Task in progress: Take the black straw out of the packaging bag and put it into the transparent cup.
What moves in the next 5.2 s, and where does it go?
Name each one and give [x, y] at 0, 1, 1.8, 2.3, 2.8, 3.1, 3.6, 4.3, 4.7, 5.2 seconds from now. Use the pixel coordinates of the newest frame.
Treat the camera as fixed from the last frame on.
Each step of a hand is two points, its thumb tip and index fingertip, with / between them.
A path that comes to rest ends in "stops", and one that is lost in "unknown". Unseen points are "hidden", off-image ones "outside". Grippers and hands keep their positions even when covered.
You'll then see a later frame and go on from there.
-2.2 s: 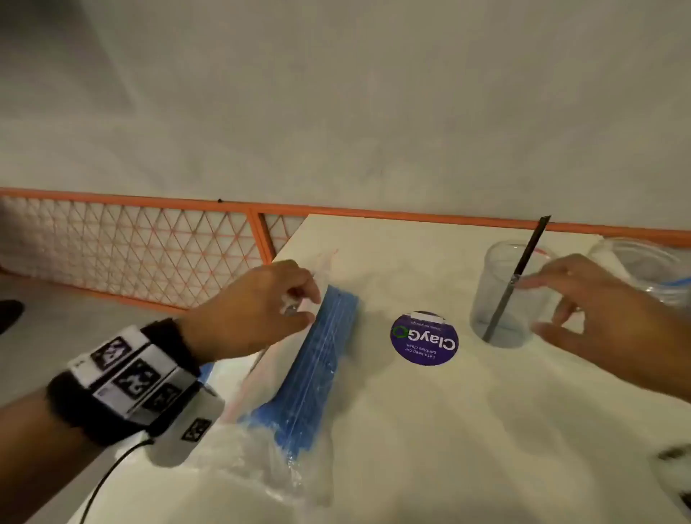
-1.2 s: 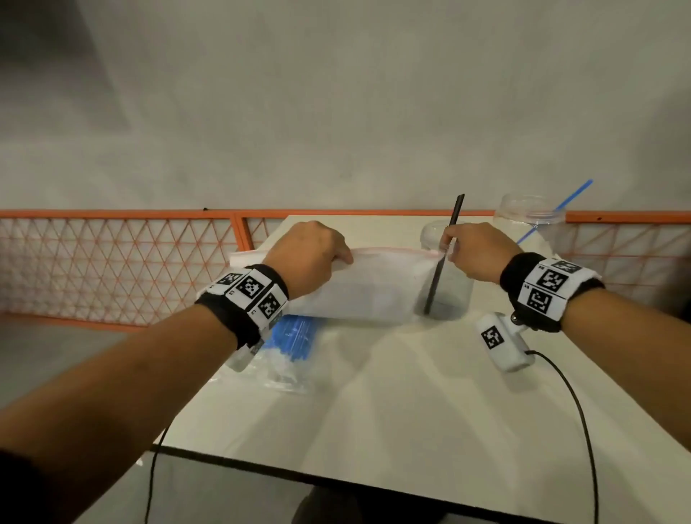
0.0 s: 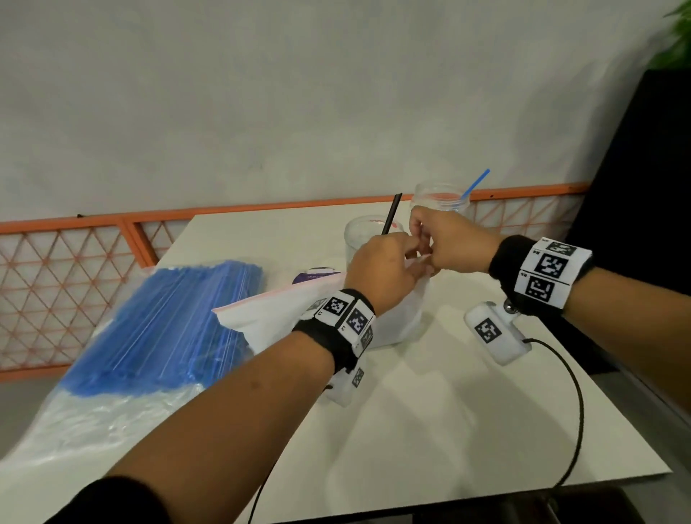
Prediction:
white zip packaging bag: [302, 311] [361, 312] [361, 325] [364, 324] [359, 328] [359, 333] [359, 338] [363, 338] [362, 332] [364, 324]
bundle of black straws: hidden hidden hidden hidden hidden hidden hidden [391, 306] [383, 301] [373, 252]
left hand: [429, 265]/[424, 258] [363, 262]/[361, 269] [383, 296]/[386, 275] [375, 282]/[376, 278] [374, 288]/[371, 288] [382, 291]/[372, 298] [380, 299]/[362, 320] [395, 313]/[390, 290] [379, 308]/[379, 302] [404, 254]/[405, 251]
right hand: [428, 268]/[417, 242] [442, 265]/[436, 262] [432, 276]/[414, 275] [408, 269]/[400, 276] [392, 289]/[389, 285] [392, 288]/[384, 297] [410, 300]/[405, 311] [416, 305]/[382, 275] [414, 295]/[390, 279] [412, 295]/[391, 276]

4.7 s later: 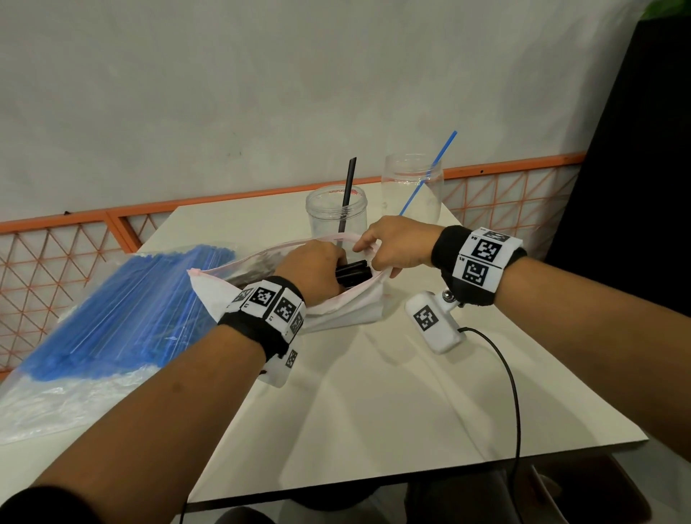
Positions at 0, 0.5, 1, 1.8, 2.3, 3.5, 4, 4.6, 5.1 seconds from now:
bundle of black straws: [348, 276] [319, 214] [318, 143] [355, 283] [318, 90] [345, 177] stops
bundle of black straws: hidden hidden hidden hidden hidden hidden [346, 268] [309, 212] [349, 258]
left hand: [341, 281]/[341, 275] [356, 220]/[356, 216] [354, 121]/[353, 125] [374, 222]/[375, 219] [338, 97]/[339, 94] [350, 282]/[341, 273] [339, 277]/[339, 266] [342, 172]/[342, 186] [380, 216]/[383, 227]
right hand: [375, 265]/[352, 251] [371, 265]/[353, 248] [359, 276]/[349, 271] [369, 269]/[364, 267] [364, 269]/[342, 249] [361, 271]/[342, 253] [361, 270]/[340, 238] [359, 281]/[340, 259] [350, 277]/[344, 277]

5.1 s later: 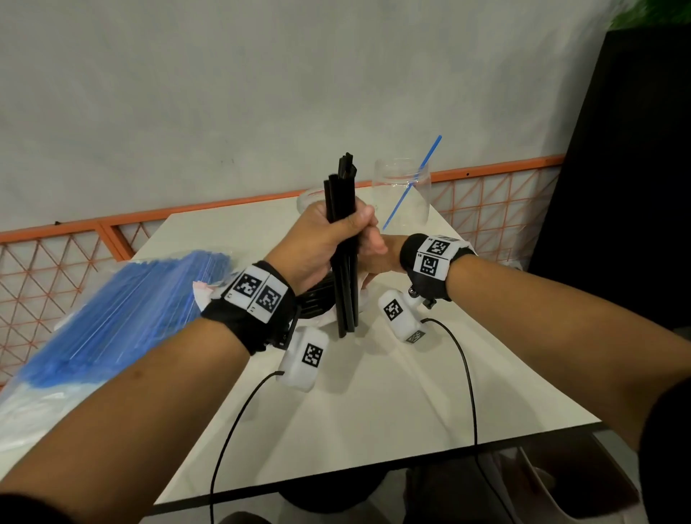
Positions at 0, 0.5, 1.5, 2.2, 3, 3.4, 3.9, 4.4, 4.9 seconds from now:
bundle of black straws: [343, 255] [345, 263] [328, 198] hidden hidden hidden hidden hidden hidden
bundle of black straws: hidden hidden hidden hidden [333, 254] [326, 213] [352, 270] [354, 268] [303, 155]
left hand: [371, 215]/[375, 225] [373, 237]/[378, 249] [341, 154]/[343, 156] [343, 249]/[346, 255] [338, 267]/[343, 258] [349, 169]/[356, 185] [379, 235]/[380, 245] [381, 256]/[381, 263] [327, 141]/[329, 145]
right hand: [345, 275]/[339, 276] [351, 262]/[343, 268] [352, 282]/[333, 257] [356, 272]/[341, 260] [357, 277]/[338, 260] [351, 285]/[333, 268] unknown

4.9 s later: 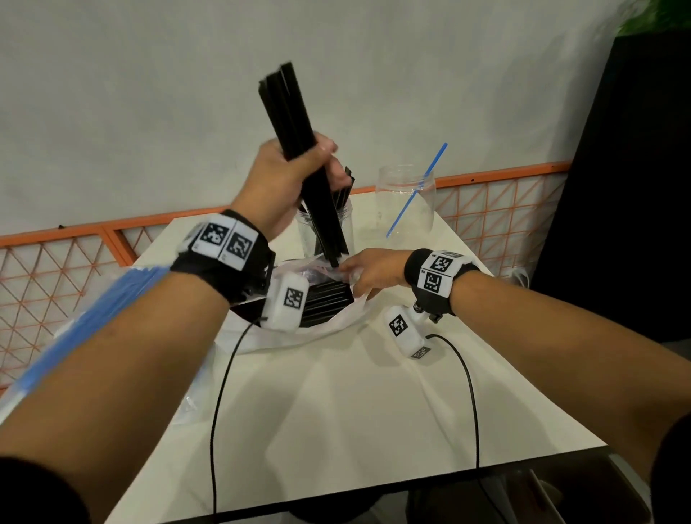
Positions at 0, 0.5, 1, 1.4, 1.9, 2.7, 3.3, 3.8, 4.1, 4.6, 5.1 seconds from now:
white zip packaging bag: [308, 313] [303, 313] [308, 311] [311, 314] [309, 320] [308, 315] [311, 314] [313, 312] [292, 313] [302, 314] [299, 311]
bundle of black straws: [306, 164] [302, 152] [328, 206] hidden hidden hidden hidden hidden hidden hidden hidden
bundle of black straws: hidden hidden hidden hidden [341, 293] [314, 239] [354, 284] [321, 190] [297, 116] [313, 178] [327, 203]
left hand: [330, 150]/[332, 155] [322, 138]/[321, 144] [324, 162]/[333, 149] [341, 248]/[349, 250] [341, 314]/[334, 299] [342, 197]/[346, 203] [386, 268]/[388, 274] [349, 180]/[354, 180] [322, 103]/[325, 106] [329, 170]/[328, 168] [334, 160]/[331, 154]
right hand: [356, 299]/[337, 280] [357, 298]/[337, 272] [356, 297]/[337, 270] [357, 296]/[338, 275] [358, 294]/[337, 260] [358, 299]/[334, 287] unknown

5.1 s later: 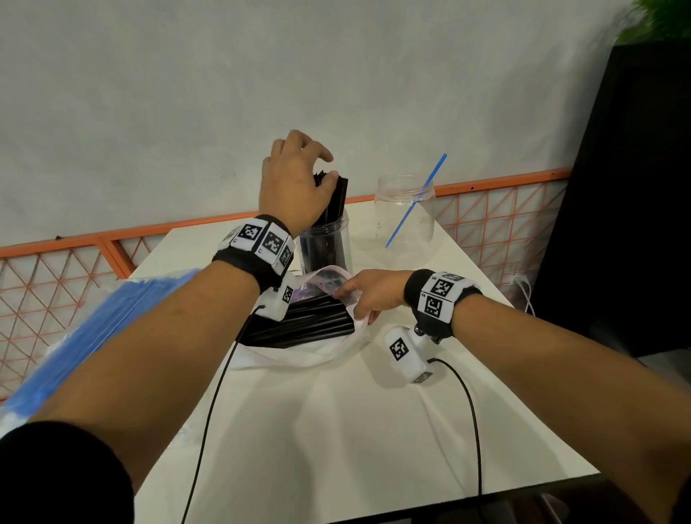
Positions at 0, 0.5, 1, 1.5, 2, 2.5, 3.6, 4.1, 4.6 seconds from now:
white zip packaging bag: [297, 326] [306, 342] [304, 335] [305, 326] [305, 328] [305, 331] [290, 327] [307, 329] [291, 327]
bundle of black straws: hidden [343, 317] [337, 300] [331, 250] [351, 298] [340, 264] [318, 208] hidden hidden
left hand: [332, 172]/[329, 166] [347, 328]/[350, 309] [344, 320]/[338, 309] [355, 205]/[361, 215] [378, 284]/[382, 286] [366, 257]/[371, 262] [318, 162]/[319, 161] [342, 223]/[349, 228] [333, 209]/[342, 210]
right hand: [358, 316]/[334, 298] [359, 318]/[345, 309] [365, 310]/[340, 295] [358, 317]/[334, 307] unknown

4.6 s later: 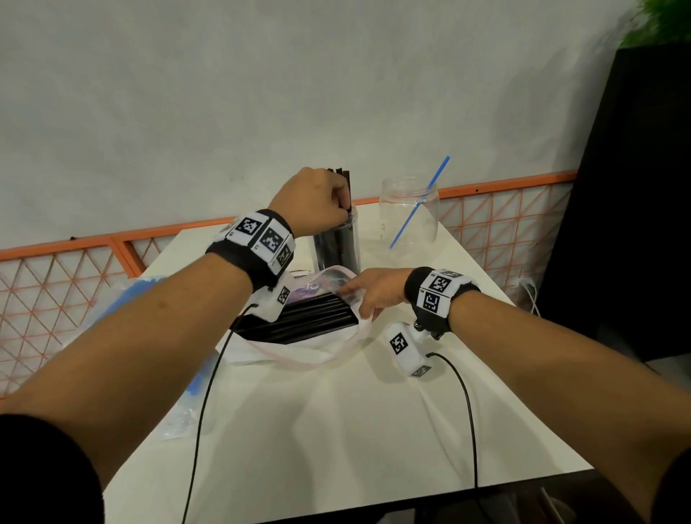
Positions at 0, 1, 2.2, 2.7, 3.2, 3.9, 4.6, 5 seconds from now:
white zip packaging bag: [297, 324] [308, 320] [315, 320] [311, 326] [308, 320] [302, 319] [308, 317] [319, 319]
bundle of black straws: hidden [341, 296] [352, 260] [349, 284] [335, 250] [316, 157] [339, 204] hidden
left hand: [338, 209]/[347, 210] [344, 304]/[340, 302] [374, 218]/[377, 221] [373, 259]/[375, 259] [357, 234]/[365, 237] [335, 140]/[337, 141] [350, 169]/[348, 154] [351, 261]/[356, 265]
right hand: [363, 315]/[339, 293] [368, 305]/[344, 287] [346, 310]/[348, 310] [351, 309]/[347, 311] [359, 311]/[350, 309] [365, 310]/[341, 289] [365, 311]/[341, 289] [364, 311]/[348, 298]

